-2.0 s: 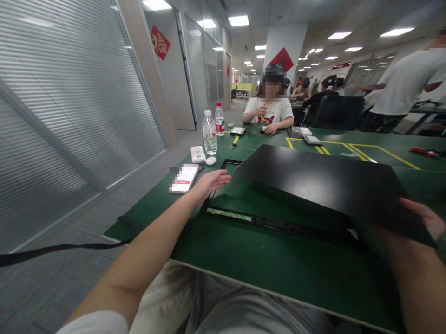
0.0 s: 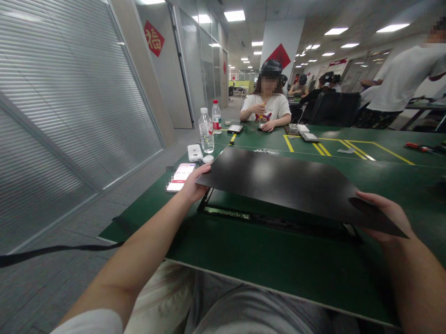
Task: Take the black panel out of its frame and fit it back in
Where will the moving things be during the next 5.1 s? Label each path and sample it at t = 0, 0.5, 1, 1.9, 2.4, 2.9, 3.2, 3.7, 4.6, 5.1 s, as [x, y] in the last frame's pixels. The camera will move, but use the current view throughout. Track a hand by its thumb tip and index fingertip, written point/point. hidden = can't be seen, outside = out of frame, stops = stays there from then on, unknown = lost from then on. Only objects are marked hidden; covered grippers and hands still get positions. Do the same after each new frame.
black flat panel: [287, 182] [263, 178] [262, 178] [272, 184] stops
left hand: [212, 168]/[220, 158] [204, 165]/[210, 152] [204, 165]/[210, 151] [217, 174]/[221, 163] [219, 176]/[222, 164] stops
right hand: [350, 197]/[348, 194] [342, 198]/[336, 187] [340, 195]/[336, 185] [341, 194]/[340, 190] [340, 194]/[339, 192] [337, 199]/[334, 197] [336, 199]/[333, 199] stops

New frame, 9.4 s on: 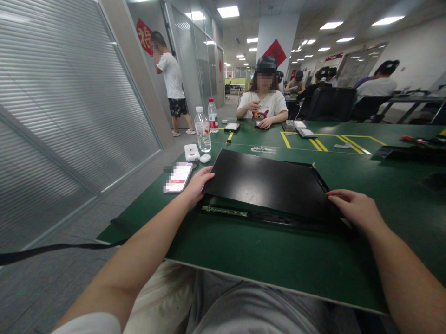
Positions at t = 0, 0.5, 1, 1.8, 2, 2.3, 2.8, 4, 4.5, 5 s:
left hand: [217, 175]/[218, 168] [216, 176]/[218, 169] [217, 174]/[217, 169] [219, 184]/[217, 181] [218, 185]/[216, 181] [218, 185]/[215, 181] [219, 186]/[216, 182] [222, 201]/[221, 187] [219, 206]/[224, 192] [218, 205]/[225, 191]

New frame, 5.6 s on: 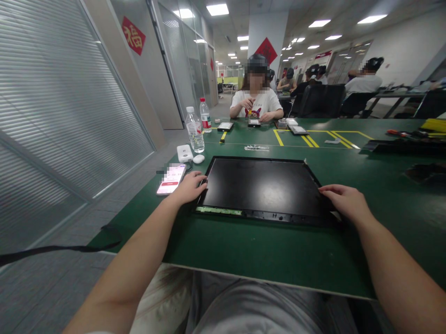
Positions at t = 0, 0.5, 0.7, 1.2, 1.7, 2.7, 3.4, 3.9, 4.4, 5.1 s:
left hand: [207, 184]/[208, 179] [202, 185]/[209, 180] [201, 185]/[209, 179] [202, 186]/[210, 179] [204, 183]/[204, 180] [207, 177]/[209, 173] [211, 174]/[207, 169] [217, 184]/[214, 174] stops

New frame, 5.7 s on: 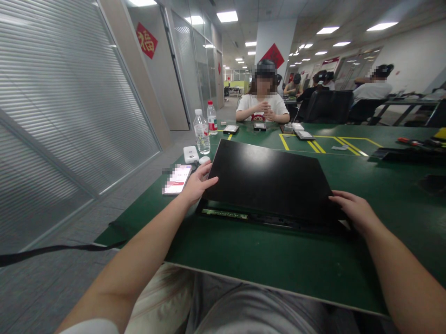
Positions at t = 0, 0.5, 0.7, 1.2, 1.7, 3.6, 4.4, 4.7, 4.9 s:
black flat panel: [269, 180] [280, 175] [284, 176] [277, 177] [302, 179] [371, 181] stops
left hand: [222, 180]/[219, 166] [219, 177]/[218, 163] [221, 177]/[220, 164] [219, 176]/[218, 163] [217, 177]/[218, 175] [223, 194]/[222, 186] stops
right hand: [328, 196]/[327, 194] [353, 189]/[349, 180] [358, 185]/[354, 178] [339, 191]/[339, 193] [363, 188]/[365, 188] [371, 198]/[384, 194] [363, 201]/[373, 196] stops

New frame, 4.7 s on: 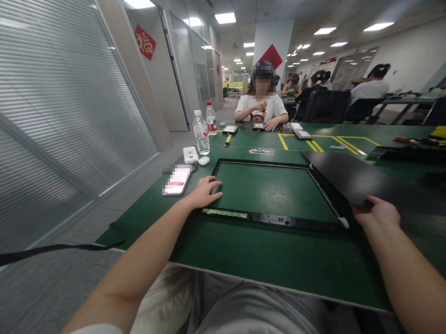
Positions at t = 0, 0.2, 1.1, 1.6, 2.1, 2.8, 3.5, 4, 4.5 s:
black flat panel: [366, 180] [366, 180] [329, 165] [292, 176] [254, 174] [264, 181] [265, 184] stops
left hand: [223, 195]/[222, 187] [223, 195]/[222, 186] [216, 176]/[216, 172] [208, 171]/[214, 165] [193, 166]/[199, 152] [208, 171]/[210, 161] [216, 176]/[217, 165] stops
right hand: [361, 199]/[370, 194] [362, 198]/[371, 192] [380, 186]/[390, 180] [362, 185]/[356, 179] unknown

